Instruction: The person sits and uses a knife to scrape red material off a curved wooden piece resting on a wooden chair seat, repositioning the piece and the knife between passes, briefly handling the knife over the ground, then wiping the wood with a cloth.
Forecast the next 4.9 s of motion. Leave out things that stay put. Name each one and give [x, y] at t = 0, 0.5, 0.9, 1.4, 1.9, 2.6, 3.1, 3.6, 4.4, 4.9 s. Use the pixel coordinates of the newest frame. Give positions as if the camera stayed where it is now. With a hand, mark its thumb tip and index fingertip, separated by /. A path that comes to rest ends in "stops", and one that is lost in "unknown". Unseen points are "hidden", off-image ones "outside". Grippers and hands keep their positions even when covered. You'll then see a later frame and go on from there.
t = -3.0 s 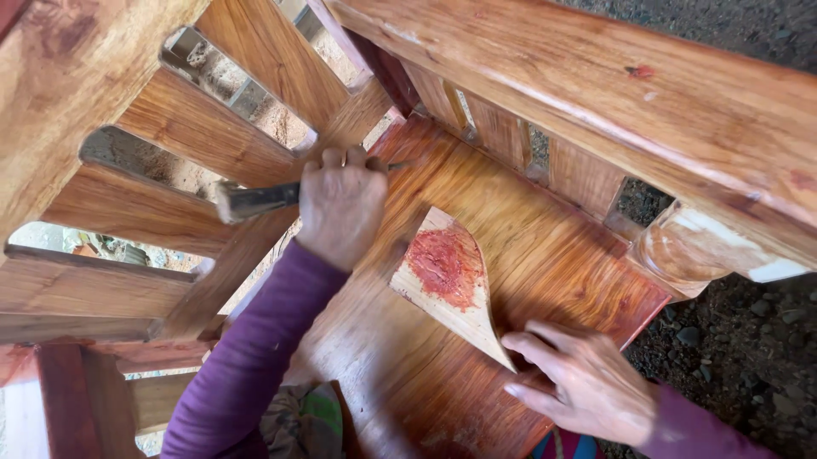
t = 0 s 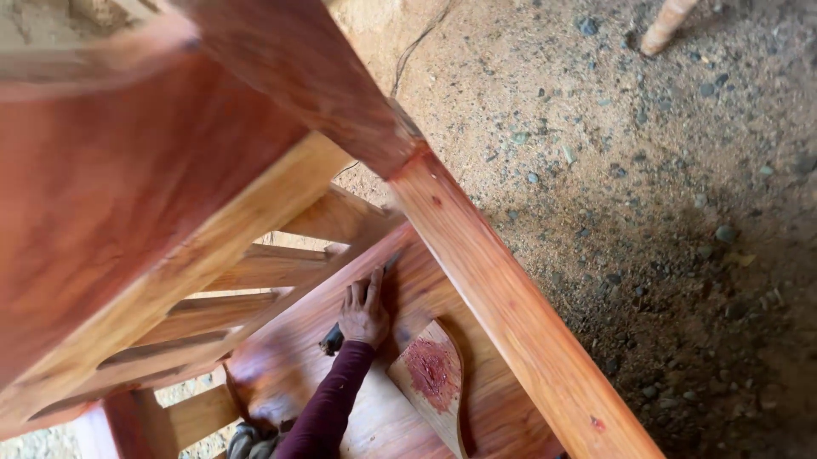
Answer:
knife with black handle: [357, 310] [364, 350] [369, 363] [378, 353] [421, 278] [426, 265] [426, 264] [423, 266] [417, 265] [417, 259]
left hand: [376, 299]/[377, 266] [396, 343]/[381, 298] [403, 355]/[387, 310] [405, 331]/[379, 298] [421, 270]/[404, 245] [431, 251]/[417, 236] [430, 250]/[418, 236] [430, 249]/[424, 244] [425, 266]/[415, 244] [427, 267]/[415, 241]

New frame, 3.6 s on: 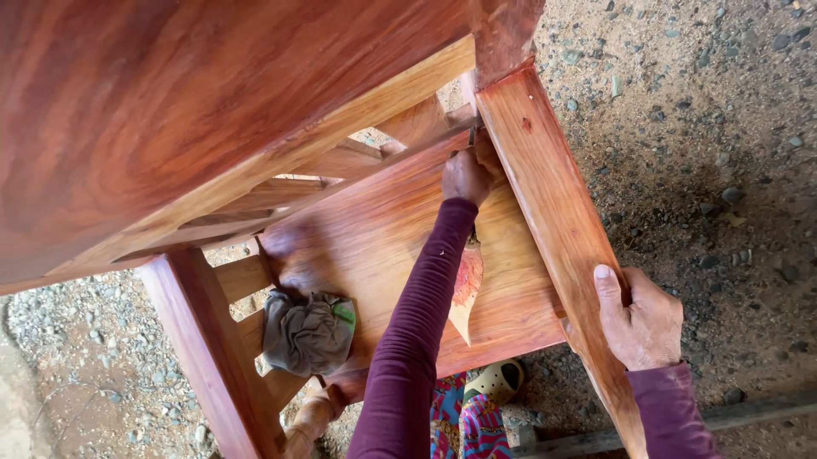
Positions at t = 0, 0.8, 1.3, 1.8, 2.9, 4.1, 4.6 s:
knife with black handle: [471, 179] [466, 176] [467, 170] [452, 180] [436, 176] [563, 378] [524, 380]
gray cloth with green patch: [308, 331] [308, 331] [308, 331] [308, 331] [308, 331] [313, 316] [450, 177]
left hand: [484, 165]/[478, 158] [474, 180]/[471, 156] [475, 180]/[471, 153] [459, 193]/[459, 160] [455, 196]/[452, 150] [335, 312]/[320, 298] [513, 170]/[501, 144]
right hand: [601, 270]/[611, 283] [597, 267]/[609, 280] [601, 265]/[613, 281] [597, 270]/[609, 280] [604, 273]/[614, 285] [522, 413]/[539, 426] [493, 385]/[503, 385]

